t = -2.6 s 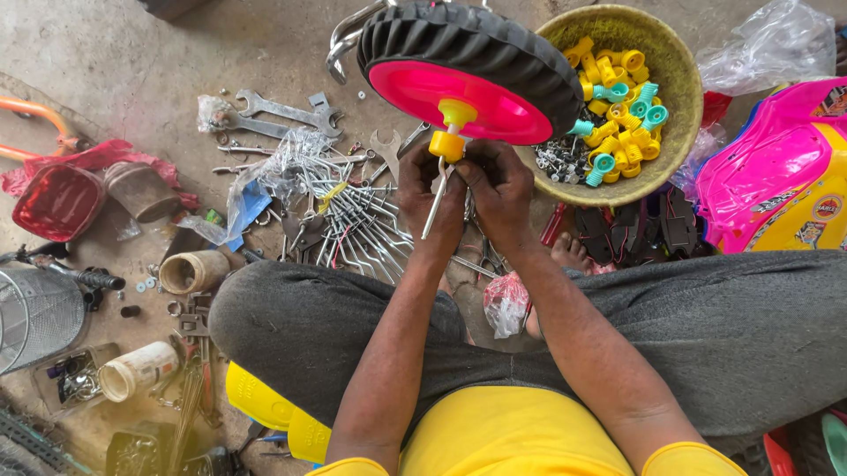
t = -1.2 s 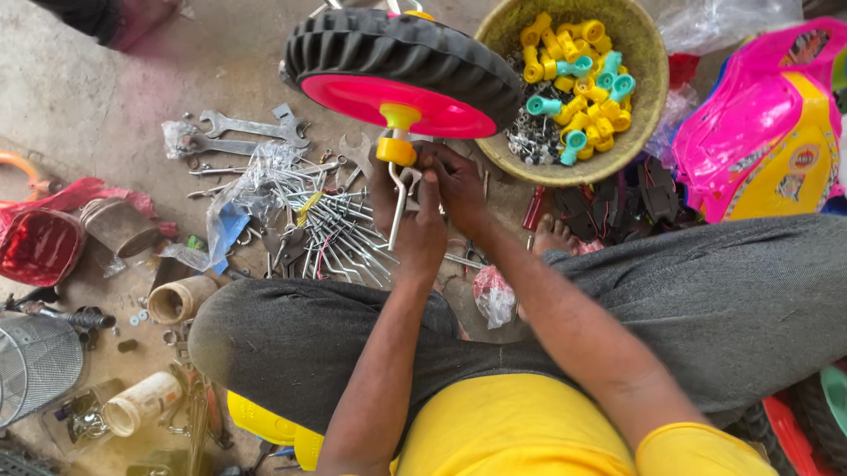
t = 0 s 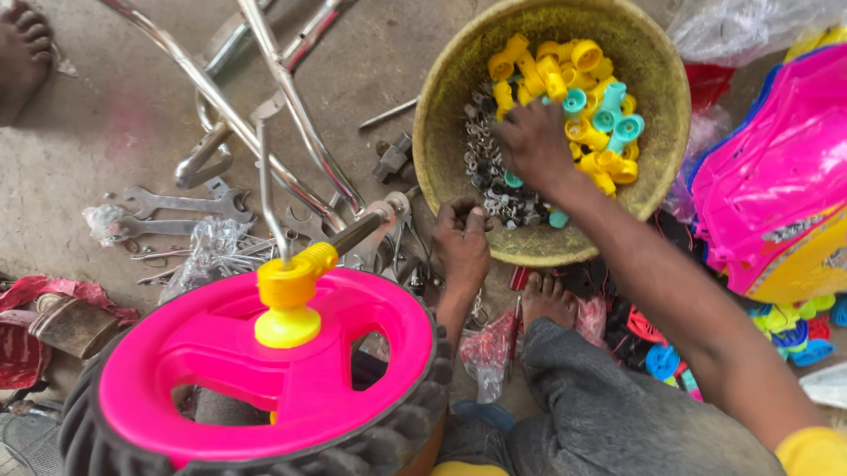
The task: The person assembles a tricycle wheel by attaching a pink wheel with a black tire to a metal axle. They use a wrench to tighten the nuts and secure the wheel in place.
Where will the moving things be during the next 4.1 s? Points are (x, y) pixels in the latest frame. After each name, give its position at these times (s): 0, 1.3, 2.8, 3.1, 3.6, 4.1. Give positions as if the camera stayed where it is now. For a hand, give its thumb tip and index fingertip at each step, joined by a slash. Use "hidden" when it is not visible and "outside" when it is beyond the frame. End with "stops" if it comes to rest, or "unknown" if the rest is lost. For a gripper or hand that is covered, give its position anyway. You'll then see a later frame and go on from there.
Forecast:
pink wheel with black tire on metal crank and fork: (265, 370) (334, 285) (279, 354) (276, 372) (294, 356) (296, 382)
left hand: (476, 210)/(473, 201) (514, 244)/(532, 239) (321, 318)/(315, 302) (326, 335)/(315, 319) (321, 314)/(335, 289) (315, 342)/(332, 308)
right hand: (504, 142)/(493, 140) (535, 262)/(524, 246) (372, 307)/(357, 276) (373, 308)/(359, 283) (375, 316)/(365, 289) (377, 322)/(368, 294)

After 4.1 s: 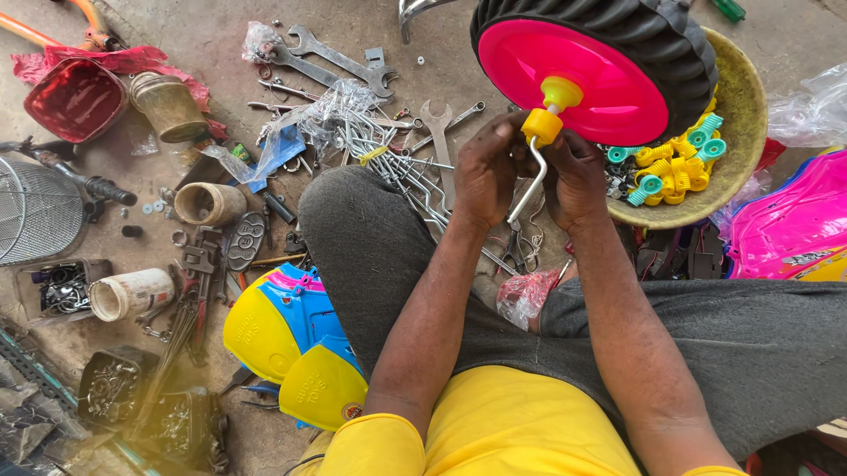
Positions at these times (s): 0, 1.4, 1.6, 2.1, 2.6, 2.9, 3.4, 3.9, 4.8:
pink wheel with black tire on metal crank and fork: (589, 66) (597, 68) (596, 63) (604, 36) stops
red-handled screwdriver: (568, 258) (560, 274) (559, 275) (552, 272) (548, 240) (629, 189) (639, 218) (675, 224) (560, 179)
left hand: (507, 127)/(523, 118) (549, 134)/(531, 114) (531, 105)/(528, 100) (508, 145)/(494, 133) (560, 181)/(550, 175) (590, 188)/(595, 179) (566, 165)/(575, 155) (623, 212)/(634, 196) (644, 199)/(631, 164)
right hand: (555, 137)/(538, 132) (556, 231)/(571, 225) (549, 237)/(558, 225) (554, 246)/(564, 251) (547, 223)/(547, 211) (599, 205)/(618, 185) (621, 238)/(631, 216) (672, 250)/(687, 214) (598, 247)/(608, 229)

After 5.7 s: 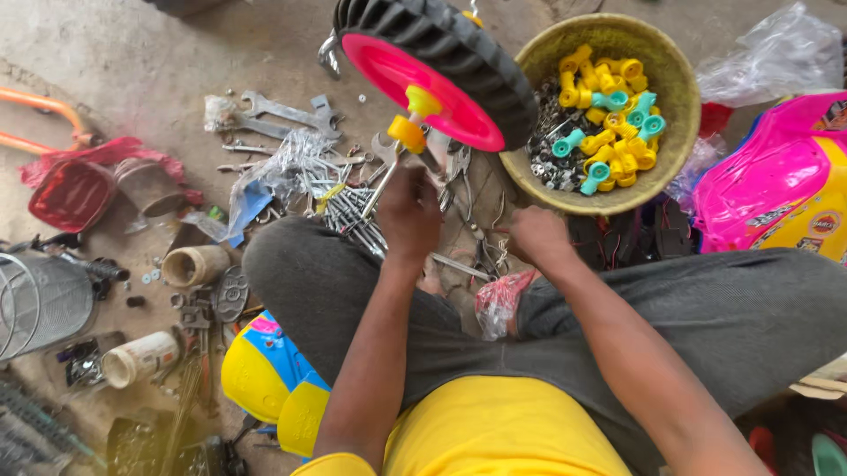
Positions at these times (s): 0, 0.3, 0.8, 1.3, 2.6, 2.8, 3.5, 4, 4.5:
pink wheel with black tire on metal crank and fork: (434, 74) (388, 78) (399, 78) (394, 79) (403, 77) (403, 78) (413, 83) (413, 82) (422, 82)
red-handled screwdriver: (509, 209) (522, 214) (516, 190) (507, 191) (512, 198) (514, 195) (526, 205) (501, 206) (526, 209)
left hand: (432, 175)/(421, 161) (413, 156)/(376, 137) (417, 143)/(385, 134) (419, 140)/(385, 130) (421, 147)/(389, 150) (419, 148)/(390, 152) (385, 153)/(395, 135) stops
right hand: (524, 230)/(525, 224) (553, 237)/(542, 216) (550, 217)/(544, 187) (547, 218)/(531, 198) (536, 235)/(534, 206) (546, 212)/(561, 182) (553, 228)/(548, 209) (536, 246)/(535, 211) (549, 220)/(537, 211)

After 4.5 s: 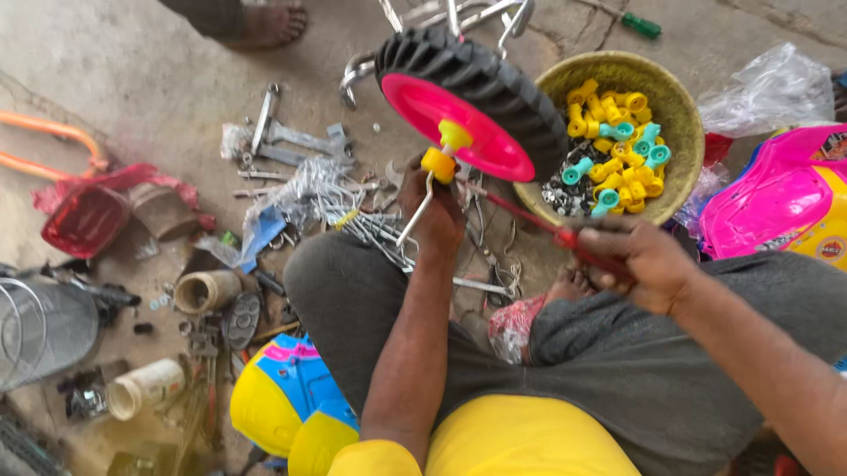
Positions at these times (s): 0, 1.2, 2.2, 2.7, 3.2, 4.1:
pink wheel with black tire on metal crank and fork: (468, 108) (461, 101) (455, 111) stops
red-handled screwdriver: (556, 231) (536, 219) (537, 227) (527, 234) (529, 240) (587, 73)
left hand: (418, 173)/(427, 156) (421, 166)/(429, 157) (415, 166)/(427, 159) (415, 176)/(426, 167) (417, 176)/(427, 165) (369, 165)/(414, 152)
right hand: (579, 243)/(565, 235) (566, 270)/(575, 223) (565, 256)/(565, 226) (561, 265)/(556, 235) (557, 276)/(556, 241) (558, 68)/(555, 38)

